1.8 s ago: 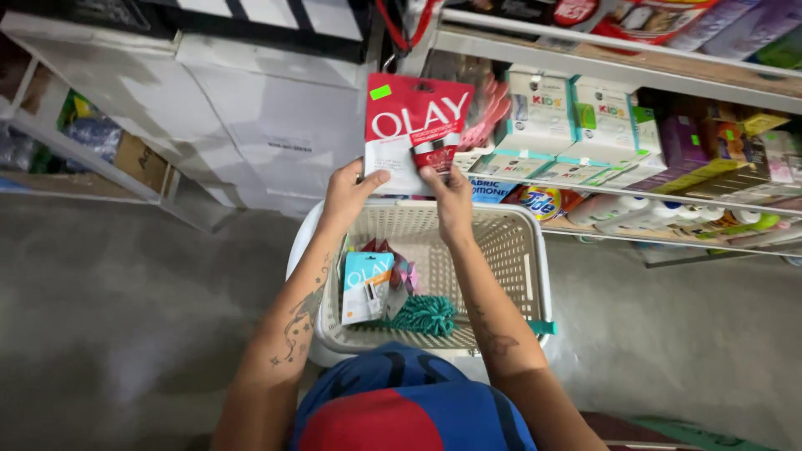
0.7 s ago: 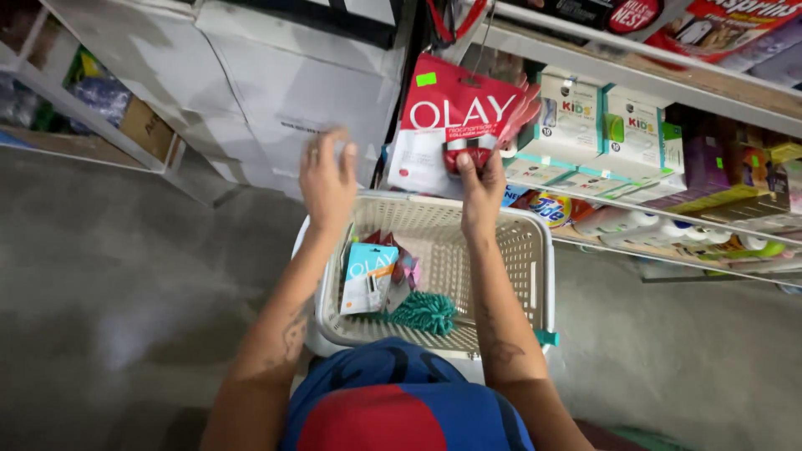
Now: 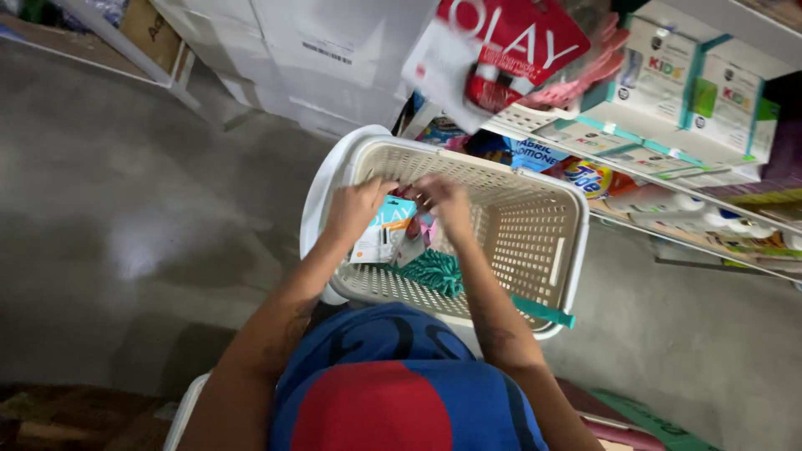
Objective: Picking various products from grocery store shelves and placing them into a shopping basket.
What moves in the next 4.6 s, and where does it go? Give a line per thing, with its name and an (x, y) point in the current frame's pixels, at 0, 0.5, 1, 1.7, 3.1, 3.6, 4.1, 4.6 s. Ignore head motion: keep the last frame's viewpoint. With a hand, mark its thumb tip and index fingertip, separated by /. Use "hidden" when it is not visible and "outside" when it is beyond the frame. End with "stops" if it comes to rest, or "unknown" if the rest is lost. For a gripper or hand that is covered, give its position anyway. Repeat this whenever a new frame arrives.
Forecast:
teal microfiber duster: (441, 274) (441, 274) (441, 274) (441, 274) (380, 166) (373, 135) (364, 150) (374, 185)
blue and white Olay sachet pack: (385, 231) (386, 231) (418, 207) (442, 156) (322, 141) (284, 123) (263, 115) (298, 140)
left hand: (392, 188)/(378, 189) (384, 205)/(378, 206) (418, 209)/(417, 202) (432, 208)/(438, 173) (296, 131)/(330, 121) (261, 125)/(304, 106) (261, 113)/(284, 101) (294, 127)/(320, 147)
right hand: (425, 183)/(419, 183) (402, 224)/(402, 220) (447, 174)/(449, 170) (451, 176)/(439, 181) (449, 243)/(453, 245) (424, 216)/(434, 219) (427, 232)/(429, 232) (447, 255)/(454, 249)

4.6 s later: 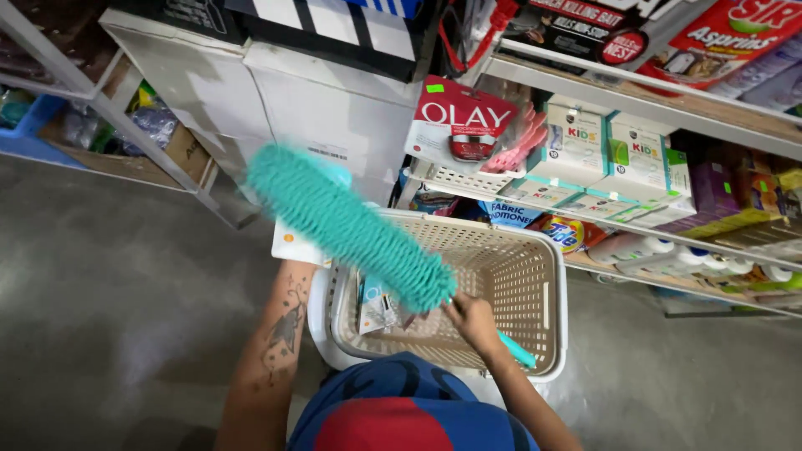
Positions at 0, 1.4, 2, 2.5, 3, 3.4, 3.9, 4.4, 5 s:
teal microfiber duster: (372, 243) (460, 344) stops
blue and white Olay sachet pack: (308, 215) (475, 192) (479, 153) (468, 159) (461, 145) (462, 138) (454, 150) (467, 135) (467, 135)
blue and white Olay sachet pack: (378, 306) (378, 306) (378, 306) (378, 306) (378, 306) (378, 306) (378, 306) (396, 302) (394, 307)
left hand: (305, 206)/(326, 220) (419, 147)/(434, 144) (449, 102)/(448, 73) (444, 115)/(423, 84) (429, 124)/(409, 103) (421, 133)/(410, 113) (409, 151)/(396, 136) (389, 305)/(385, 302) (381, 307)/(380, 311)
right hand: (443, 303)/(450, 299) (513, 155)/(508, 171) (522, 100)/(514, 121) (508, 127)/(504, 136) (497, 140)/(511, 137) (499, 140)/(504, 133) (495, 157)/(495, 158) (404, 308)/(400, 301) (427, 326)/(425, 317)

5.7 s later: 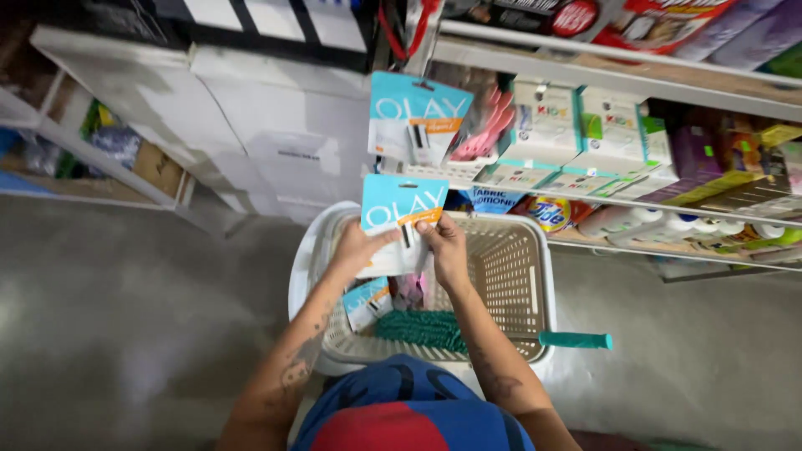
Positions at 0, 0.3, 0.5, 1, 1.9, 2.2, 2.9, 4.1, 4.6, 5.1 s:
blue and white Olay sachet pack: (401, 225) (427, 213) (440, 210) (442, 207) (434, 143) (429, 146) (422, 124) (415, 139) (422, 137) (412, 134)
blue and white Olay sachet pack: (367, 303) (367, 303) (367, 303) (367, 303) (367, 303) (367, 303) (367, 303) (367, 303) (367, 303) (383, 303)
left hand: (397, 234)/(393, 225) (388, 218)/(382, 217) (353, 181)/(359, 183) (400, 124)/(396, 142) (411, 76)/(409, 26) (407, 86)/(395, 40) (393, 95)/(362, 57) (394, 169)/(377, 152) (389, 177)/(385, 180) (382, 301)/(382, 303)
right hand: (419, 227)/(415, 219) (450, 209)/(449, 209) (466, 198)/(462, 189) (477, 145)/(474, 146) (473, 71)/(468, 87) (466, 86)/(465, 88) (461, 104)/(476, 107) (423, 175)/(428, 159) (429, 180)/(430, 172) (390, 275)/(388, 278)

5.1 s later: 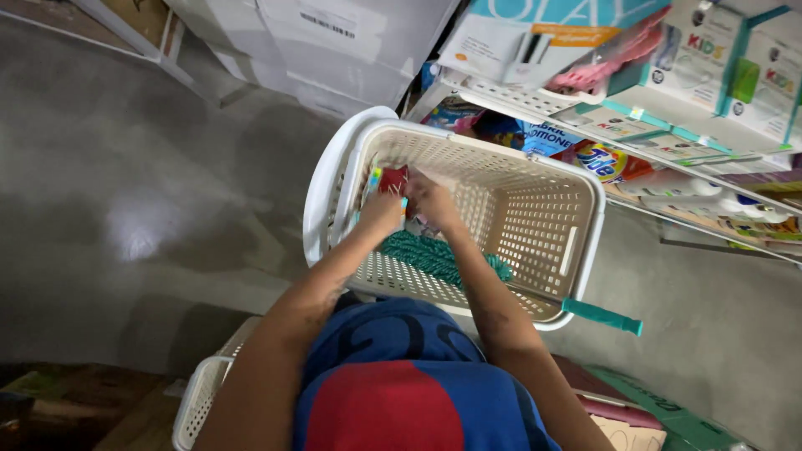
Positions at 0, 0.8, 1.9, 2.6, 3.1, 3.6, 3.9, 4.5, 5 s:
blue and white Olay sachet pack: (401, 213) (398, 210) (513, 189) outside outside (727, 126) (721, 118) (724, 120) (663, 106)
left hand: (398, 208)/(396, 210) (383, 212)/(384, 204) (465, 139)/(456, 125) outside outside outside outside outside (507, 47)/(485, 13)
right hand: (416, 185)/(412, 187) (408, 212)/(410, 207) (476, 162)/(477, 149) outside outside (627, 20)/(612, 21) (611, 30)/(592, 47) (607, 43)/(644, 22) (520, 81)/(541, 47)

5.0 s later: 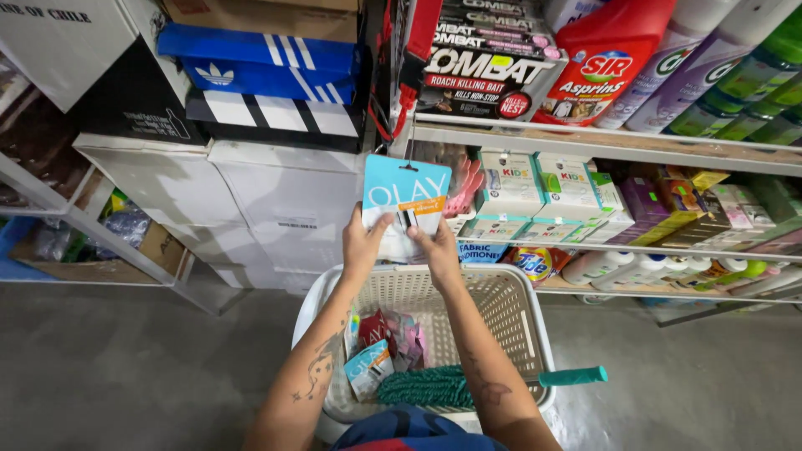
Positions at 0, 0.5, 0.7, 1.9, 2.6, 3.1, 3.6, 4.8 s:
teal microfiber duster: (450, 386) (450, 386) (450, 386) (473, 242) (447, 248) (445, 218) (487, 361) (465, 390)
blue and white Olay sachet pack: (405, 204) (400, 208) (400, 209) (427, 177) stops
blue and white Olay sachet pack: (368, 368) (368, 368) (368, 368) (368, 368) (368, 368) (368, 368) (368, 368) (413, 343)
left hand: (392, 216)/(378, 205) (390, 230)/(383, 211) (385, 255)/(382, 244) (307, 251)/(316, 250) (319, 260)/(325, 258) (316, 265)/(324, 262) (354, 318)/(356, 319) (404, 344)/(415, 328)
right hand: (410, 231)/(416, 212) (411, 230)/(411, 218) (413, 250)/(411, 242) (552, 315)/(549, 282) (524, 292)/(521, 255) (515, 275)/(515, 241) (533, 376)/(525, 349) (419, 356)/(419, 324)

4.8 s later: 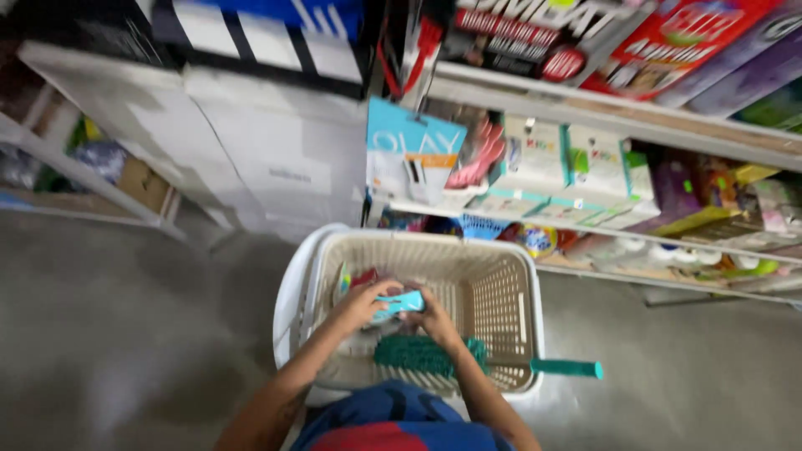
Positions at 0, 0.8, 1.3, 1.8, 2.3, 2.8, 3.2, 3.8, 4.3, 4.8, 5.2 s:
blue and white Olay sachet pack: (396, 307) (431, 153) (427, 137) (416, 152) (411, 144) (409, 155) (416, 155) stops
left hand: (386, 307)/(400, 291) (422, 108)/(408, 108) (412, 83)/(394, 95) (397, 109)/(381, 104) (377, 123)/(351, 106) (372, 147)/(362, 139) (384, 175)/(368, 163) (371, 259)/(373, 277) (371, 342)/(358, 353) (372, 350)/(365, 350) (372, 351)/(367, 350)
right hand: (401, 317)/(405, 284) (463, 124)/(459, 123) (453, 99)/(448, 101) (442, 129)/(447, 134) (446, 138)/(471, 135) (441, 149)/(447, 151) (419, 182)/(440, 159) (409, 249)/(409, 246) (382, 335)/(379, 332) (373, 327)/(372, 320) (373, 322)/(375, 326)

